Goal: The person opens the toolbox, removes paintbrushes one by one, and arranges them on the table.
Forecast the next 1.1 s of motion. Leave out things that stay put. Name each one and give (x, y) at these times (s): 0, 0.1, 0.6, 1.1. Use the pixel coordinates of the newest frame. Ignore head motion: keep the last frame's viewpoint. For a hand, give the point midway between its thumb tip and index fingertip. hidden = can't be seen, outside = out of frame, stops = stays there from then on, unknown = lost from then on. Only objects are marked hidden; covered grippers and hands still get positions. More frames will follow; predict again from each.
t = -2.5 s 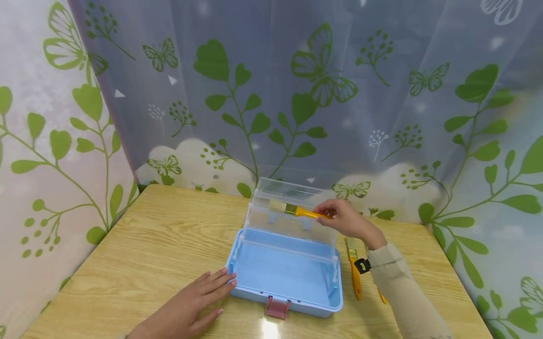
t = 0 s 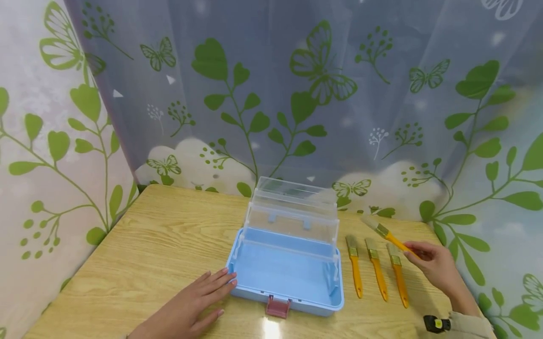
paintbrush with orange handle: (389, 236) (395, 239) (411, 253) (416, 264)
right hand: (396, 244) (401, 247) (418, 264) (425, 272)

